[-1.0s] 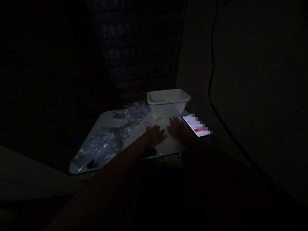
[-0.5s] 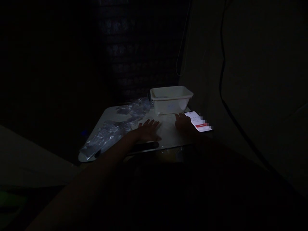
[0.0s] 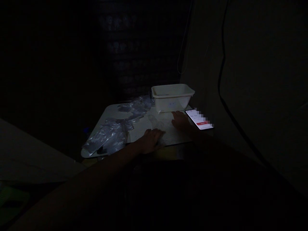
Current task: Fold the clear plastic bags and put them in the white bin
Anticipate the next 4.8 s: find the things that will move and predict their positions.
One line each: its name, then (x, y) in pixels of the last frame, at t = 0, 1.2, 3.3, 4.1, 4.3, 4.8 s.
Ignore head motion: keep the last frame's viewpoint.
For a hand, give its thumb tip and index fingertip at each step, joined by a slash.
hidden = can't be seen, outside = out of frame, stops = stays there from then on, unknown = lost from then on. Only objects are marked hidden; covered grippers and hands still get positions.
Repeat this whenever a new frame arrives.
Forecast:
clear plastic bag: (166, 126) (163, 117) (163, 123) stops
left hand: (162, 147)/(165, 133) (156, 113)/(154, 118) (156, 129)/(156, 127) (159, 129)/(160, 128) (160, 128)/(161, 128) (155, 133)/(153, 130)
right hand: (174, 120)/(173, 113) (173, 122)/(172, 122) stops

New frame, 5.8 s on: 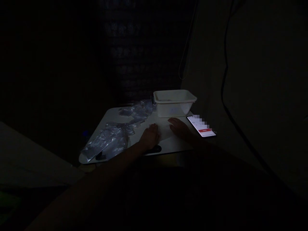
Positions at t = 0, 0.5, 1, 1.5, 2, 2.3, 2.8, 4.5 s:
clear plastic bag: (164, 130) (162, 130) (162, 132) (161, 131) (162, 131) (165, 130) (165, 130) (160, 124)
right hand: (170, 126)/(168, 121) (172, 134)/(168, 130) (158, 132)/(156, 126) (163, 130)/(162, 124) (171, 129)/(167, 126) (175, 123)/(171, 120) (176, 119)/(173, 118) (171, 124)/(169, 122)

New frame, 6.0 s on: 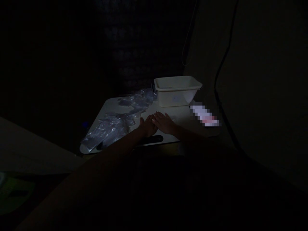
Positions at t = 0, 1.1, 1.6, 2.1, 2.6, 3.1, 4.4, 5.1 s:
clear plastic bag: (160, 122) (160, 122) (161, 122) (162, 122) (163, 121) (164, 122) (157, 110) (158, 109)
right hand: (153, 121)/(153, 116) (161, 122)/(162, 116) (164, 122)/(166, 115) (168, 121)/(170, 115) (169, 120)/(174, 113) (175, 115)/(176, 116) (165, 104)/(161, 109) (164, 110)/(162, 110)

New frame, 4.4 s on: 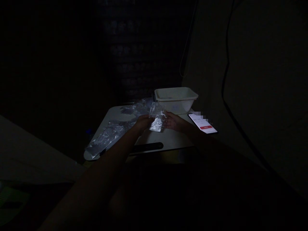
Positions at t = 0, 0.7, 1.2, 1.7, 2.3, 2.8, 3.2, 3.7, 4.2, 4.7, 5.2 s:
clear plastic bag: (157, 118) (159, 118) (160, 122) (162, 129) (159, 133) (159, 134) (160, 135) (160, 131) (160, 127) (161, 120) (163, 103)
left hand: (155, 120)/(155, 120) (154, 120)/(154, 119) (152, 123)/(156, 120) (156, 126)/(157, 122) (161, 134)/(158, 126) (161, 134)/(158, 126) (162, 135)/(159, 128) (153, 126)/(154, 127) (156, 123)/(154, 125) (159, 120)/(157, 122) (151, 107)/(151, 108)
right hand: (165, 113)/(161, 117) (164, 119)/(162, 118) (169, 119)/(162, 115) (167, 120)/(164, 116) (159, 133)/(157, 126) (159, 133)/(157, 126) (158, 130)/(157, 127) (162, 126)/(162, 127) (162, 120)/(161, 119) (162, 117)/(165, 119) (168, 102)/(169, 104)

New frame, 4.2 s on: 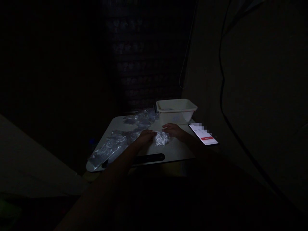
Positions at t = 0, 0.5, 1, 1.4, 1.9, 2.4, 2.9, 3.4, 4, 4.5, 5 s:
clear plastic bag: (162, 138) (163, 131) (164, 116) (168, 103) (166, 108) stops
left hand: (158, 134)/(156, 136) (161, 131)/(159, 133) (153, 119)/(153, 120) (155, 105)/(159, 103) (164, 111)/(162, 115) (165, 109)/(162, 115) (166, 109)/(163, 115) (152, 105)/(152, 104) (138, 129)/(140, 129) (144, 122)/(143, 122) (139, 118)/(139, 120)
right hand: (163, 131)/(162, 130) (163, 128)/(167, 130) (169, 114)/(170, 116) (172, 105)/(176, 105) (170, 111)/(171, 108) (172, 110)/(171, 113) (169, 111)/(168, 113) (173, 103)/(168, 105) (162, 133)/(159, 134) (166, 131)/(164, 132) (164, 131)/(162, 132)

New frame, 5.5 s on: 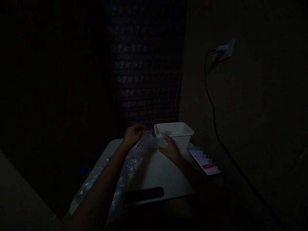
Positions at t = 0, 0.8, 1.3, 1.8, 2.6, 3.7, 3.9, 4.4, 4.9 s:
clear plastic bag: (143, 148) (153, 162) (155, 163) (153, 151) (158, 150) (166, 167) (166, 167) (164, 167) (161, 167)
left hand: (141, 131)/(146, 128) (145, 142)/(149, 142) (146, 140)/(153, 140) (141, 136)/(146, 130) (149, 134)/(148, 137) (154, 169)/(152, 173) (155, 168)/(152, 173) (169, 185)/(165, 171) (172, 187)/(168, 173)
right hand: (160, 148)/(164, 135) (186, 154)/(186, 150) (167, 163)/(166, 151) (169, 145)/(168, 145) (173, 141)/(172, 141) (180, 172)/(178, 173) (180, 169)/(179, 173) (177, 173)/(172, 168) (165, 168)/(162, 160)

